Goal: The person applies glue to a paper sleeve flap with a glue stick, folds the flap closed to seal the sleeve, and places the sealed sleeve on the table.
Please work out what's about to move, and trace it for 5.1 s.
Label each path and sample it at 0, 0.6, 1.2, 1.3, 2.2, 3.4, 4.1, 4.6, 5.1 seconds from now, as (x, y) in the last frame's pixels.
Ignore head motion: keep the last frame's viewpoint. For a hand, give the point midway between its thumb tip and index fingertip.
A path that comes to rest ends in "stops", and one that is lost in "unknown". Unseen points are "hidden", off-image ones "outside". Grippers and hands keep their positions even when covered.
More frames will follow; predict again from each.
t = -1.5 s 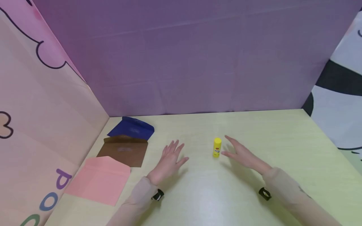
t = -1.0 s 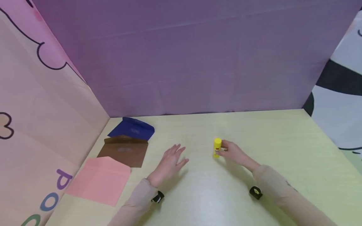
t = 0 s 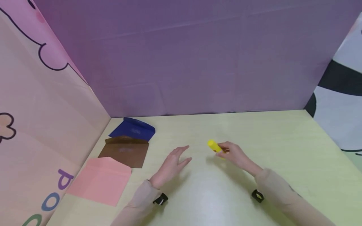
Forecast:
yellow glue stick: (218, 150) (217, 153) (216, 156) (217, 157) (221, 156) (227, 154) stops
yellow glue stick cap: (212, 144) (206, 152) (205, 156) (205, 157) (197, 155) (175, 159) (174, 163) stops
left hand: (191, 151) (202, 153) (206, 157) (207, 158) (197, 155) (178, 159) (174, 164) (174, 164) (183, 158)
right hand: (217, 150) (215, 154) (216, 157) (216, 158) (221, 156) (225, 153) stops

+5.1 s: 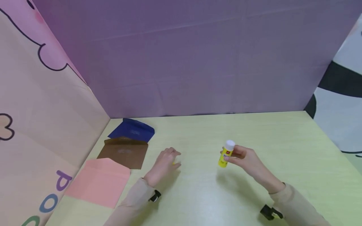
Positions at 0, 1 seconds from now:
left hand: (182, 159) (209, 162)

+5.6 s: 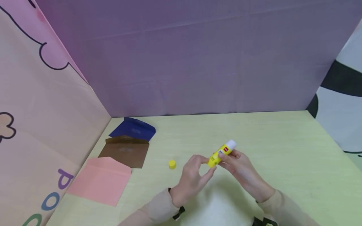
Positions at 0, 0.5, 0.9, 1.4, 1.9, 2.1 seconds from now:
yellow glue stick: (222, 154) (222, 155) (221, 157) (226, 160) (233, 159) (235, 159)
left hand: (213, 164) (214, 166) (213, 168) (193, 159) (169, 150) (160, 148)
right hand: (220, 152) (220, 152) (220, 153) (223, 158) (230, 158) (232, 158)

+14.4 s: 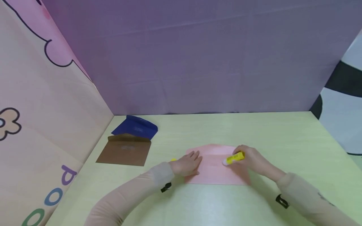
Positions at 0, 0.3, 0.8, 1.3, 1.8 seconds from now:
yellow glue stick: (234, 158) (235, 160) (232, 160) (238, 154) (250, 148)
right hand: (235, 159) (239, 160) (236, 159) (239, 155) (249, 147)

